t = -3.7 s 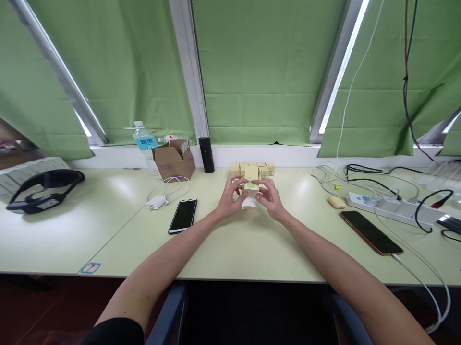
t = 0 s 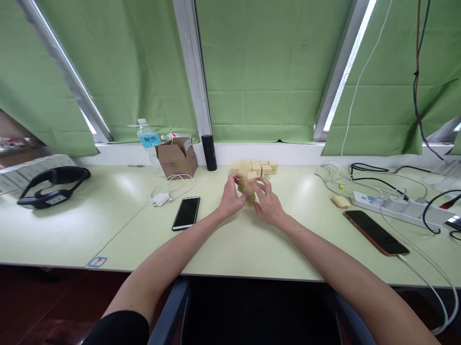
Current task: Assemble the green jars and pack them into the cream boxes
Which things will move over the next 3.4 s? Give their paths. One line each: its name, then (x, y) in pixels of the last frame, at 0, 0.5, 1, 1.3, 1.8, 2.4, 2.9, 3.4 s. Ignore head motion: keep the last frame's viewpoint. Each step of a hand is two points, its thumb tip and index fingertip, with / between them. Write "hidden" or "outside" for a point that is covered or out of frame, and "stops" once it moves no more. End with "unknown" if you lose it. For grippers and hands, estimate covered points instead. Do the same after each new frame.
small cream box: (245, 183) (238, 189) (241, 188) (243, 191) (244, 193) (253, 201) stops
small green jar: (250, 199) (250, 199) (255, 197) (256, 196) (262, 195) (254, 186) stops
left hand: (248, 192)/(240, 178) (236, 197)/(231, 179) (244, 195)/(234, 177) (249, 198)/(238, 179) (242, 194)/(244, 184) (251, 199)/(253, 191) (251, 199)/(250, 192) (251, 199)/(248, 192)
right hand: (252, 199)/(248, 181) (254, 203)/(252, 189) (256, 202)/(256, 193) (258, 201)/(258, 195) (262, 200)/(261, 195) (255, 193)/(254, 178) (257, 196)/(253, 185) (257, 196)/(252, 186)

